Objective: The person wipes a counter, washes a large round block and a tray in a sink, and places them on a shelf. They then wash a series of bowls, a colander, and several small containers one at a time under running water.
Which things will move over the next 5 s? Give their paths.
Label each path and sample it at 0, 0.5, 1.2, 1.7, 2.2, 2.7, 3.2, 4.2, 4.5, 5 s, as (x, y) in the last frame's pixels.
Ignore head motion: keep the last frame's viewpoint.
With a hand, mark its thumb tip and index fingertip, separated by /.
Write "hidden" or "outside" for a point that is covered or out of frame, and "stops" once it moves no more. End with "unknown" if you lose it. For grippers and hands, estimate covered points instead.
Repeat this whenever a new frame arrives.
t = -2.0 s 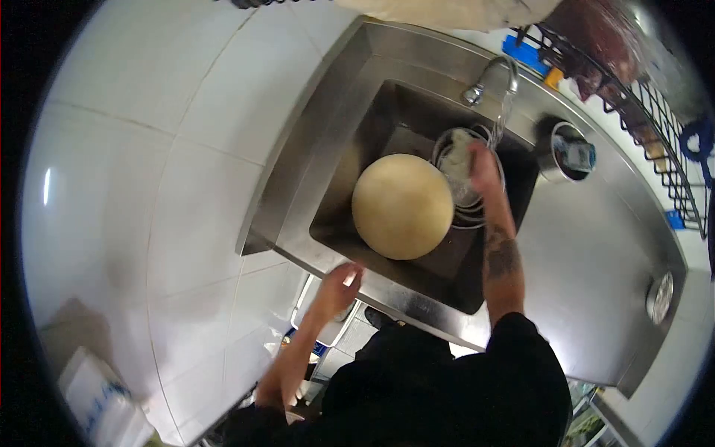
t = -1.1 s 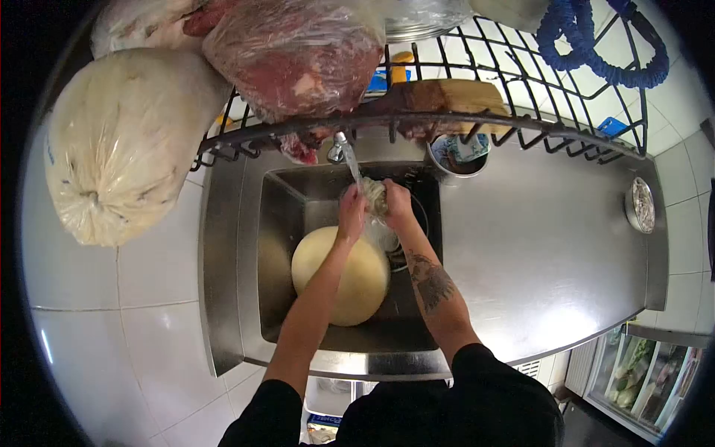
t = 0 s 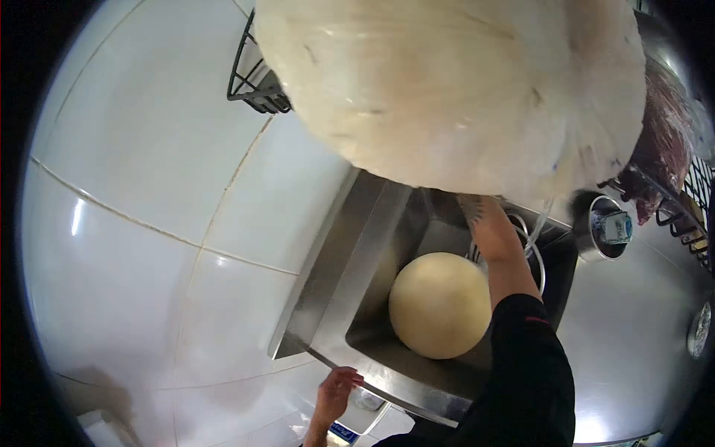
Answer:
pale cleaning cloth: hidden hidden hidden (394, 206) (272, 372) (363, 219) (466, 270) (508, 231) (520, 235) (593, 311)
left hand: (351, 379)/(354, 371) (365, 414)/(369, 411) (341, 437)/(343, 437) outside/(342, 446) outside outside (358, 413)/(361, 410) (502, 234)/(512, 221) (512, 217)/(518, 206) (491, 263)/(499, 267)
right hand: (466, 151)/(471, 140) (454, 157)/(459, 149) (489, 175)/(481, 167) (395, 195)/(399, 177) (274, 373)/(269, 362) (356, 228)/(363, 219) (463, 265)/(468, 264) (520, 228)/(524, 229) (531, 218)/(525, 215) (491, 294)/(496, 286)

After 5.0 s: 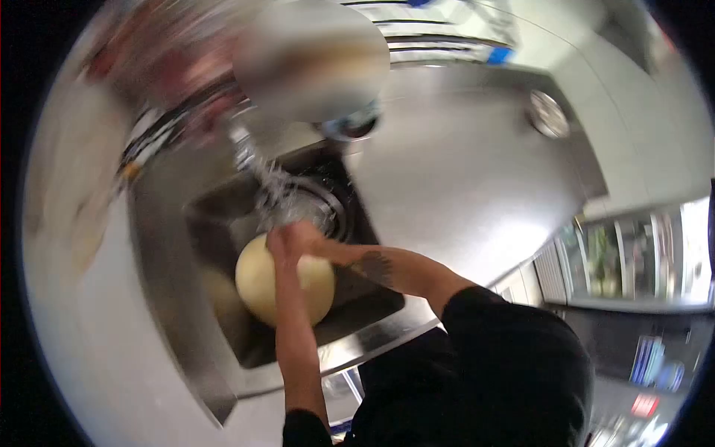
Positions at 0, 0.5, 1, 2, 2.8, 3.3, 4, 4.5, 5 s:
pale cleaning cloth: (358, 192) (455, 207) (584, 120) (558, 103) (599, 231) (576, 100) (609, 95) (599, 52) outside
left hand: (279, 222)/(287, 220) (498, 186)/(492, 181) (565, 136)/(560, 138) (548, 240)/(547, 240) (612, 213)/(614, 214) (603, 107)/(595, 96) (631, 116)/(630, 104) (614, 69)/(617, 64) (526, 8)/outside
right hand: (288, 246)/(289, 237) (490, 187)/(477, 183) (593, 112)/(592, 107) (574, 108)/(573, 101) (636, 234)/(637, 221) (666, 222)/(663, 217) (649, 202)/(646, 203) (639, 182)/(637, 182) (629, 184)/(629, 185)

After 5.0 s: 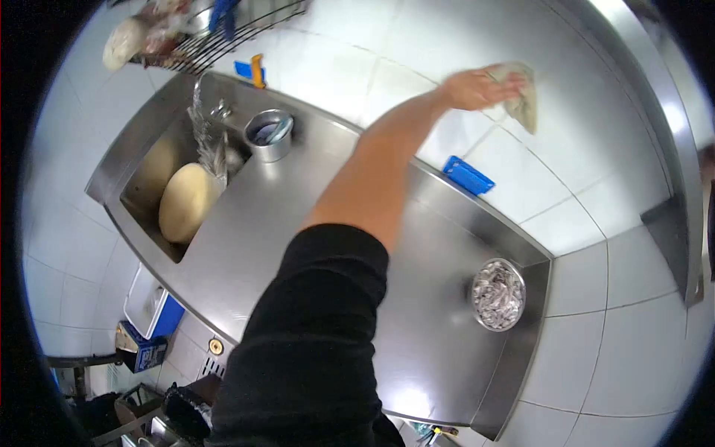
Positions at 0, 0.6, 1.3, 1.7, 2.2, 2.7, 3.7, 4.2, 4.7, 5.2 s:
pale cleaning cloth: (517, 94) (337, 210) (191, 0) (171, 43) stops
left hand: (497, 96)/(515, 85) (271, 208)/(280, 186) (117, 238)/(120, 237) (170, 197)/(167, 203) (175, 179)/(172, 169) (209, 166)/(210, 168) (202, 174)/(202, 163) (177, 174)/(174, 167) (202, 163)/(205, 163) (210, 168)/(211, 170)
right hand: (528, 445)/(532, 446) (351, 340)/(353, 317) (123, 44)/(136, 13) (173, 185)/(176, 192) (224, 154)/(242, 147) (242, 142)/(234, 153) (195, 118)/(194, 121) (195, 181)/(210, 182) (220, 145)/(227, 151) (257, 155)/(258, 163)

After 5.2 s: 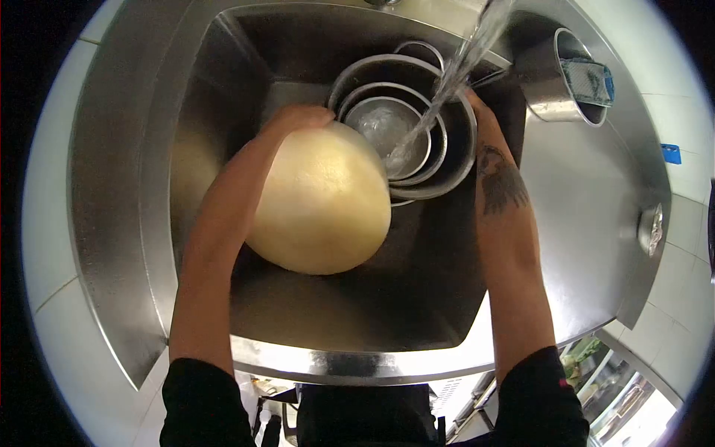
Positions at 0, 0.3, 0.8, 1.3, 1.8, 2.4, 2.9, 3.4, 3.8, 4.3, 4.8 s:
round cream chopping block: (316, 197) (308, 217) (296, 278) (292, 276) (259, 207) (273, 137) (301, 122) (347, 100) (393, 130) (371, 160) (363, 153)
stack of nested steel bowls and colander: (395, 131) (376, 140) (340, 175) (264, 201) (264, 201) (382, 167) (367, 201) (341, 222) (342, 257) stops
left hand: (335, 115)/(323, 116) (308, 249)/(304, 162) (265, 321)/(266, 264) (239, 309)/(251, 249) (229, 182)/(238, 135) (291, 114)/(281, 55) (348, 107)/(381, 67) (429, 167)/(454, 148) (478, 135)/(454, 96) (404, 99)/(339, 78) (290, 180)/(273, 166)
right hand: (443, 72)/(434, 83) (428, 84)/(421, 93) (413, 183)/(414, 184) (337, 334)/(348, 279) (253, 295)/(290, 248) (375, 124)/(383, 98) (385, 162)/(411, 131) (388, 241)/(394, 250) (481, 154)/(483, 145) (461, 187)/(452, 185) (448, 152)/(434, 148)

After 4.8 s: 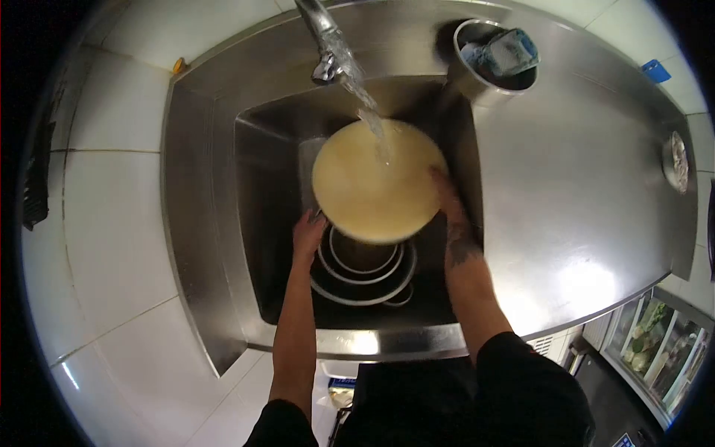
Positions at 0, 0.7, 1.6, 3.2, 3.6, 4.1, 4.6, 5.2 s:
left hand: (322, 214)/(311, 207) (408, 178)/(401, 159) (409, 207)/(400, 186) (376, 135)/(384, 135) (573, 258)/(569, 251) (617, 354)/(616, 348) (596, 437)/(596, 435) outside
right hand: (434, 162)/(428, 162) (433, 155)/(431, 151) (633, 141)/(632, 134) (525, 245)/(522, 238) (589, 397)/(588, 394) outside/(568, 444) outside outside

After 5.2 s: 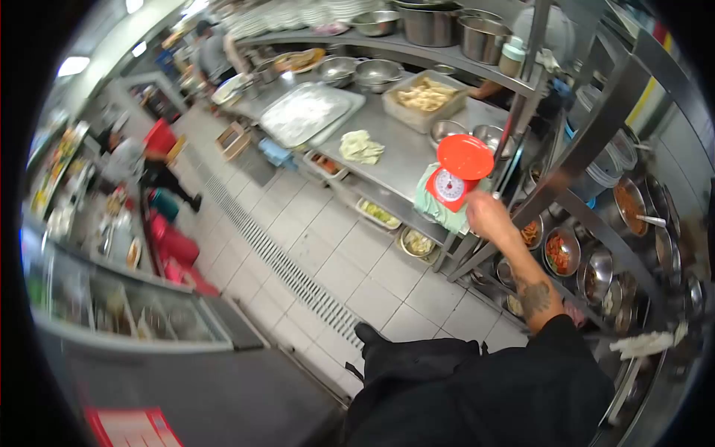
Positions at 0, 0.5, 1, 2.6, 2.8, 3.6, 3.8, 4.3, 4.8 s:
steel cleaver: hidden hidden hidden outside outside (683, 354) (678, 335) stops
left hand: (356, 417)/(358, 419) (231, 243)/(234, 246) (266, 271)/(268, 275) (467, 352)/(467, 350) (569, 370)/(569, 368) (687, 325)/(686, 327) (675, 315)/(671, 318) (669, 317)/(665, 323) (668, 317)/(662, 323)
right hand: (472, 206)/(472, 201) (487, 189)/(492, 189) (494, 150)/(502, 155) outside outside (683, 353)/(686, 347) (677, 340)/(678, 335) stops

